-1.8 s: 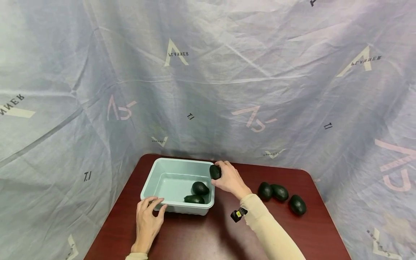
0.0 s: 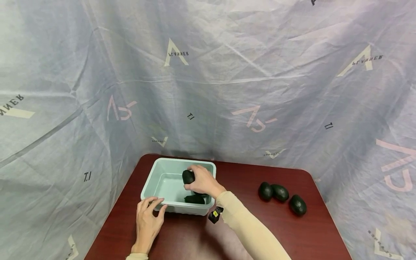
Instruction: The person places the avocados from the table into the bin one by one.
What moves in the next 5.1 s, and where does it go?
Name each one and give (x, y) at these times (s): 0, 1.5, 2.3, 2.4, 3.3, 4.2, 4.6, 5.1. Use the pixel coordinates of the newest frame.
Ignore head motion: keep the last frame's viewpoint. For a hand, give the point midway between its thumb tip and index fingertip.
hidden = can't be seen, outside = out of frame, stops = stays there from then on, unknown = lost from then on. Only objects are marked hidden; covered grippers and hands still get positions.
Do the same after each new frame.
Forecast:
dark green avocado: (188, 177) (165, 197) stops
right hand: (186, 178) (186, 176) (195, 175) (197, 175) (215, 178) (240, 181) (247, 183) (258, 183)

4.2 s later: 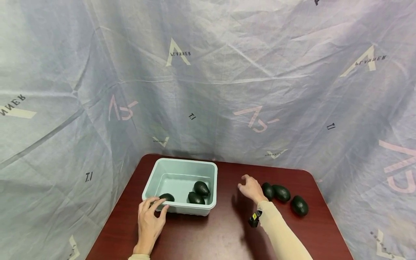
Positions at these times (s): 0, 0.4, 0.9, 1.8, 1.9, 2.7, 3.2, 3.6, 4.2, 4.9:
dark green avocado: (268, 191) (268, 191) (267, 190) (266, 190) (266, 190) (266, 190) (265, 189) (263, 187) (257, 181) (249, 177)
right hand: (241, 182) (249, 184) (259, 184) (265, 188) (265, 189) (265, 189) (263, 189) (262, 186) (256, 180) (248, 175)

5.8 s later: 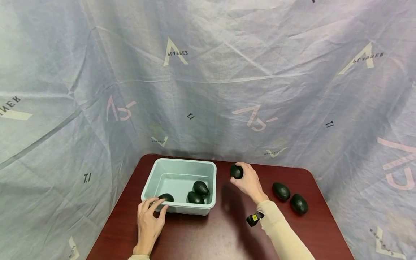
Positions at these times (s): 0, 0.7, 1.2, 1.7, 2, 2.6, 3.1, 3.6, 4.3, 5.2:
dark green avocado: (237, 171) (221, 172) (209, 172) (201, 171) (199, 171) (196, 171) (173, 179) stops
right hand: (234, 171) (221, 169) (207, 171) (199, 170) (195, 171) (191, 170) (192, 170) (199, 170) (208, 169) (224, 177)

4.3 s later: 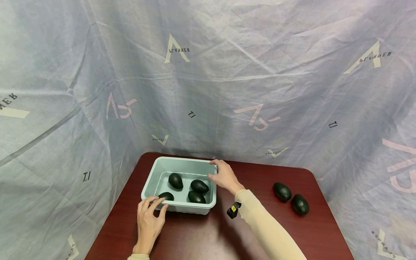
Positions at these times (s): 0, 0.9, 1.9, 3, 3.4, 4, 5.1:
right hand: (209, 169) (225, 177) (242, 187) (265, 191) (275, 189) (284, 188) (282, 191)

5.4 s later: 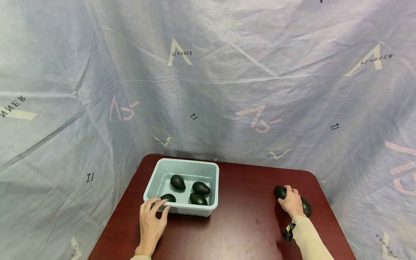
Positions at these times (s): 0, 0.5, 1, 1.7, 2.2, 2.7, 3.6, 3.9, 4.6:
dark green avocado: (281, 193) (282, 193) (280, 193) (276, 189) (272, 186) (270, 182) (262, 178) (259, 177) (251, 175)
right hand: (284, 193) (284, 194) (282, 194) (277, 189) (273, 186) (270, 182) (262, 177) (259, 176) (251, 174)

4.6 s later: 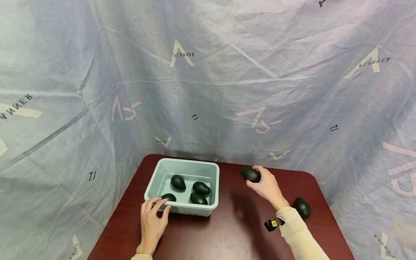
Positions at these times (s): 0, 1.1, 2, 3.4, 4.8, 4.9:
dark green avocado: (251, 175) (226, 171) (196, 176) (187, 197) stops
right hand: (251, 175) (226, 172) (195, 176) (189, 176) (213, 175) (214, 175)

